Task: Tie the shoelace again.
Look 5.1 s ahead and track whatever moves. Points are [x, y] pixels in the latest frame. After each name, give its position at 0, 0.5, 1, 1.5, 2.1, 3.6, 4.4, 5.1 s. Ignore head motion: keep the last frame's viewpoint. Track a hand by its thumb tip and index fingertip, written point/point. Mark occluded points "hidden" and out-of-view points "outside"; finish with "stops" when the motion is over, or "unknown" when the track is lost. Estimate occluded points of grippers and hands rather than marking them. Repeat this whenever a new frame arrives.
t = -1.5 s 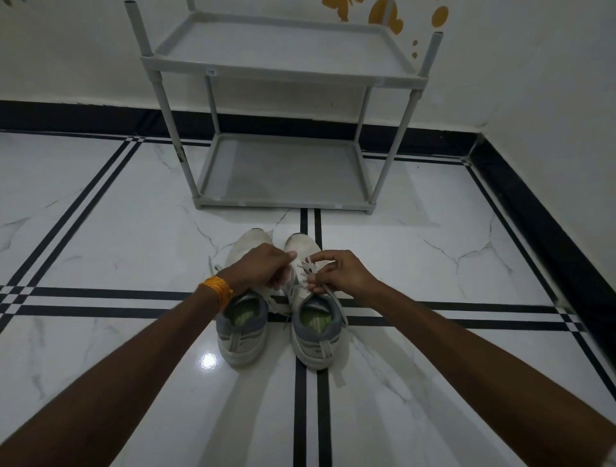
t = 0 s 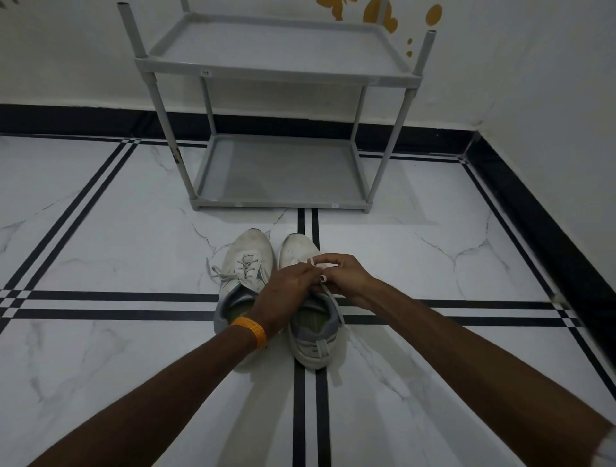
white sneaker: [308, 299] [308, 302] [309, 304] [309, 304] [310, 305] [311, 291] stops
left hand: [318, 280]/[322, 269] [310, 272]/[317, 264] [314, 270]/[291, 259] [312, 269]/[302, 273] [311, 278]/[309, 274] [284, 275]/[287, 273] [283, 260]/[285, 266] [273, 272]/[275, 267]
right hand: [313, 277]/[308, 266] [310, 282]/[306, 268] [309, 287]/[303, 270] [314, 283]/[315, 266] [318, 281]/[315, 271] [343, 282]/[352, 287] [342, 254]/[347, 267] [352, 272]/[362, 277]

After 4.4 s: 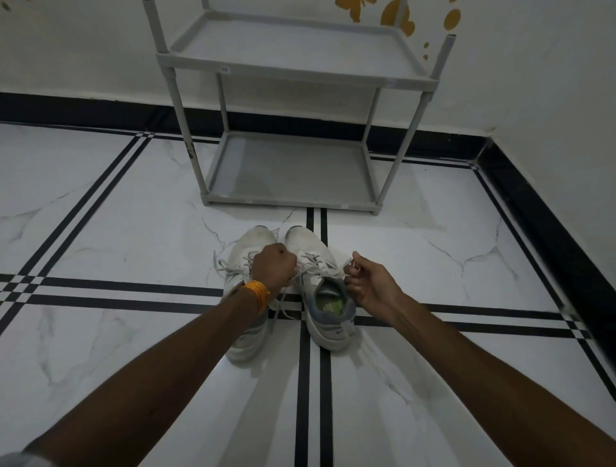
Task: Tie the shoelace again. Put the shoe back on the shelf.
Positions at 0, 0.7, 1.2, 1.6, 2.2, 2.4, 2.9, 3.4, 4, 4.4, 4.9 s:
white sneaker: [321, 286] [319, 289] [319, 289] [319, 290] [319, 291] [317, 292] [317, 290] [312, 287] [346, 188] outside outside
white sneaker: [249, 290] [249, 290] [249, 290] [249, 290] [249, 290] [249, 290] [249, 290] [249, 291] [274, 187] outside outside
left hand: [292, 258]/[294, 264] [281, 270]/[283, 265] [308, 275]/[310, 272] [311, 282]/[317, 264] [299, 281]/[304, 279] [299, 277]/[299, 277] [304, 277]/[305, 267] [237, 297]/[230, 262] [262, 194]/[246, 160] outside outside
right hand: [351, 254]/[356, 267] [360, 273]/[370, 278] [323, 293]/[327, 280] [330, 272]/[333, 283] [327, 284]/[331, 277] [326, 290]/[330, 281] [327, 274]/[335, 285] [316, 291]/[329, 284] [367, 192]/[372, 176] outside outside

